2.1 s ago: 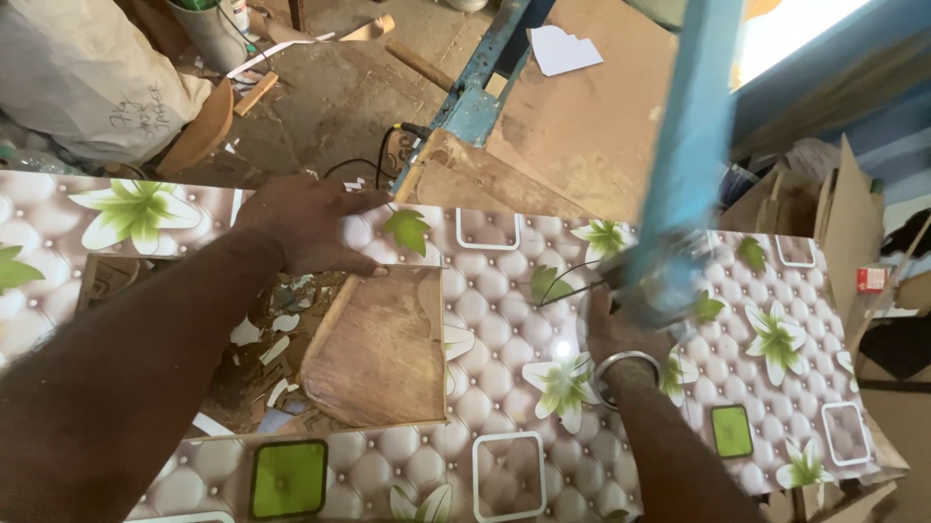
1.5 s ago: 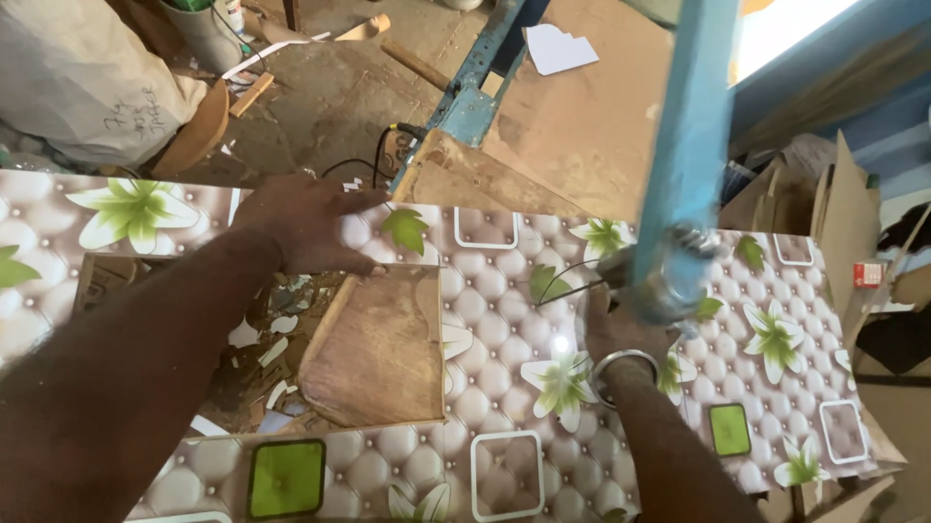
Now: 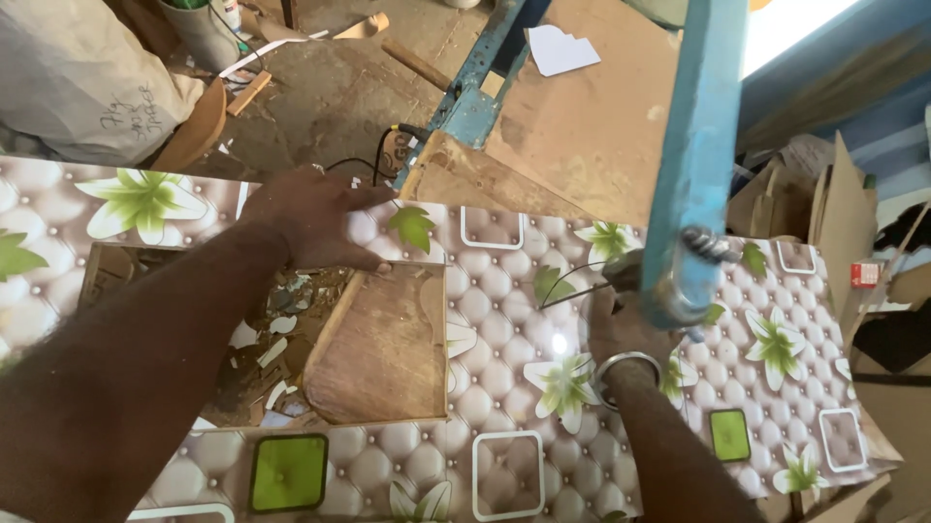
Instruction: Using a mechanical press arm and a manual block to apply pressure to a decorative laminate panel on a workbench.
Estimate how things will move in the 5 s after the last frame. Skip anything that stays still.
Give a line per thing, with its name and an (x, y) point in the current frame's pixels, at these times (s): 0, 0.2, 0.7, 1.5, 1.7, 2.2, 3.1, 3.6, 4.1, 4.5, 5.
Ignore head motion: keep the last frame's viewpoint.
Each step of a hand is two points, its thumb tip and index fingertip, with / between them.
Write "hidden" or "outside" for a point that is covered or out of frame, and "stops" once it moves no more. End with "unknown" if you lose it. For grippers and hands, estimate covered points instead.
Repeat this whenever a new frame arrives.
right hand: (601, 289)/(619, 299) (601, 288)/(618, 300) (601, 288)/(621, 296) (607, 297)/(627, 310) (607, 302)/(628, 312) (614, 320)/(630, 324) (602, 349)/(617, 347) (602, 349)/(617, 346) (601, 349)/(615, 344) (612, 309)/(625, 305) (610, 301)/(630, 298)

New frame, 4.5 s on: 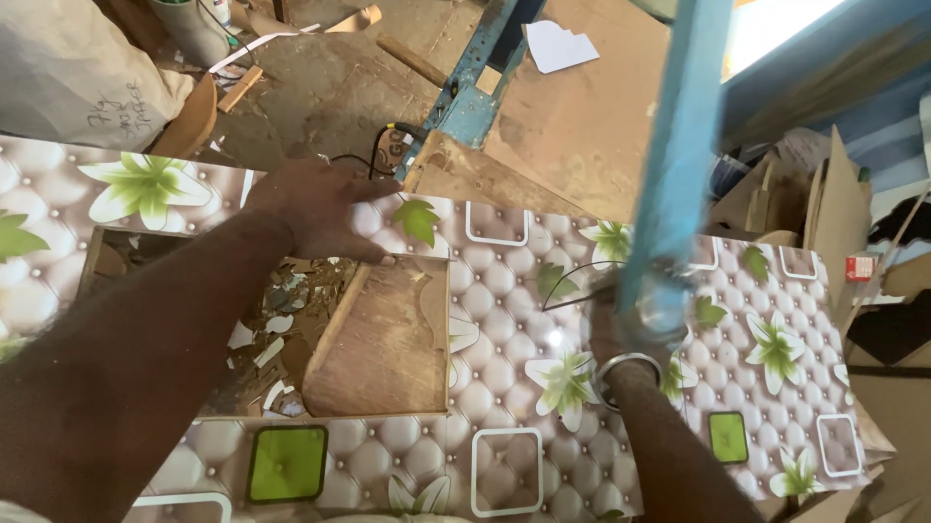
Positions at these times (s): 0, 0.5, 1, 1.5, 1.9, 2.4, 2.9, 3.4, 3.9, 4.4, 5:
floral patterned laminate panel: (493, 336) (493, 338) (493, 338) (494, 330) (496, 327) (502, 324) (497, 318) (491, 313) (489, 324) (492, 319) (498, 318)
left hand: (379, 269)/(391, 189) (381, 270)/(393, 188) (378, 270)/(392, 190) (387, 263)/(400, 180) (321, 478)/(312, 404) (308, 463)/(292, 397) (297, 457)/(282, 389) (282, 449)/(270, 382) (279, 454)/(267, 386) (285, 455)/(277, 383) (291, 454)/(281, 386)
right hand: (605, 306)/(618, 302) (603, 299)/(623, 295) (610, 297)/(620, 308) (610, 288)/(632, 296) (604, 286)/(629, 286) (593, 303)/(621, 274) (594, 300)/(624, 291) (593, 306)/(611, 286) (595, 303)/(609, 277) (594, 305)/(606, 283) (600, 302)/(614, 300)

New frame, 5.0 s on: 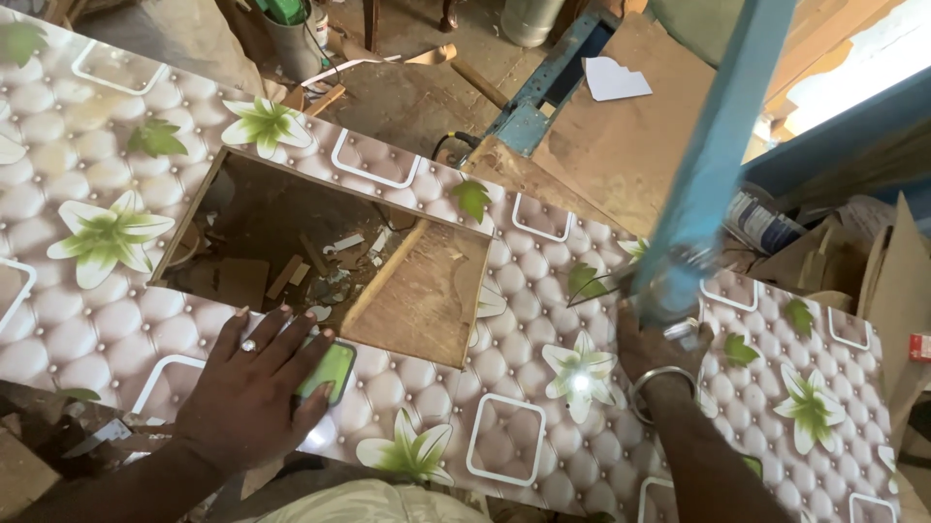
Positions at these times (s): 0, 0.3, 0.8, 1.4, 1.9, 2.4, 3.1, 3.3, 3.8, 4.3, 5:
right hand: (622, 313)/(637, 315) (620, 305)/(648, 313) (622, 307)/(645, 324) (620, 307)/(645, 294) (621, 309)/(647, 294) (623, 309)/(645, 314) (628, 311)/(658, 320) (630, 313)/(663, 307) (627, 317)/(641, 305) (624, 314)/(640, 297) (622, 323)/(634, 307)

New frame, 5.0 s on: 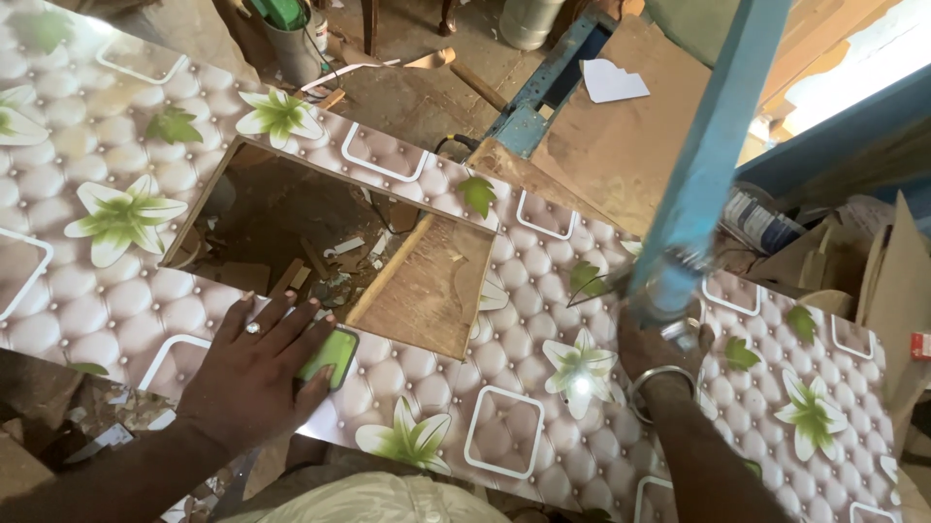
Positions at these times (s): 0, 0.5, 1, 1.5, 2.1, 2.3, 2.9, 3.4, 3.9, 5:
right hand: (622, 319)/(633, 303) (625, 308)/(654, 311) (625, 303)/(647, 342) (625, 303)/(645, 320) (628, 302)/(654, 291) (627, 302)/(651, 293) (629, 301)/(653, 322) (629, 306)/(661, 311) (645, 308)/(642, 300) (628, 310)/(647, 293)

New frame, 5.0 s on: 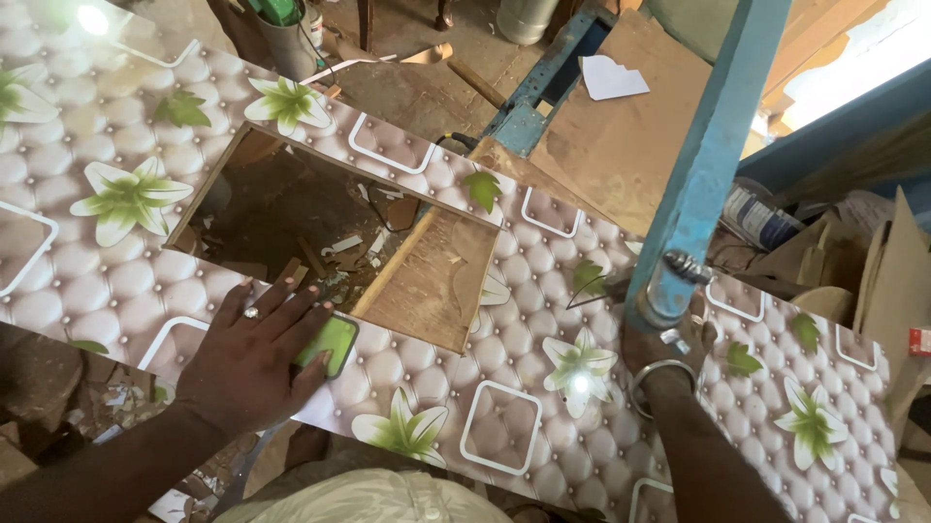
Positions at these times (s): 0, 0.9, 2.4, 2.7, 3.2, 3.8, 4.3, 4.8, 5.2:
right hand: (628, 308)/(647, 292) (633, 306)/(649, 296) (634, 301)/(653, 329) (632, 300)/(650, 334) (631, 296)/(654, 305) (632, 296)/(655, 314) (631, 298)/(653, 301) (632, 296)/(652, 322) (634, 299)/(664, 312)

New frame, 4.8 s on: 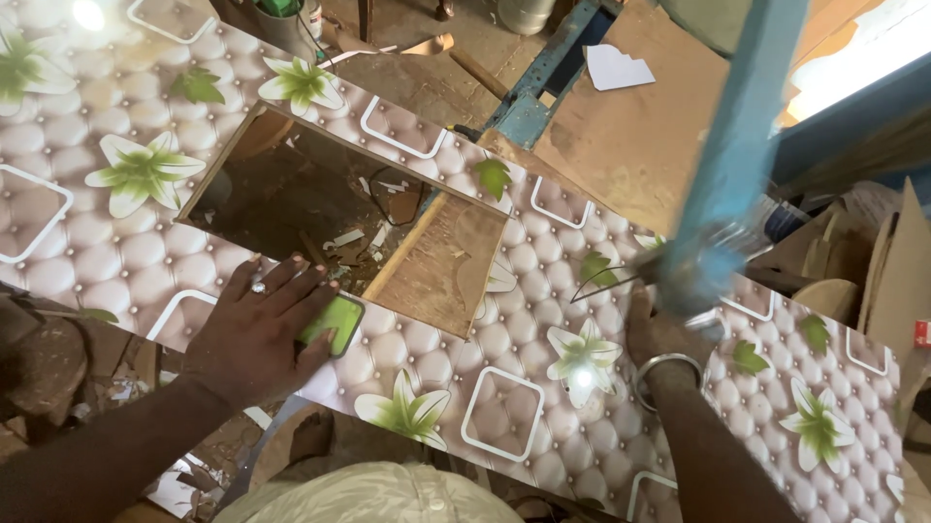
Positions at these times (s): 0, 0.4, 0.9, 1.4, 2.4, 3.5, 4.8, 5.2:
right hand: (636, 289)/(655, 316) (638, 292)/(668, 306) (638, 301)/(654, 315) (636, 302)/(652, 307) (636, 306)/(653, 296) (641, 294)/(658, 316) (638, 286)/(658, 295) (638, 287)/(663, 286)

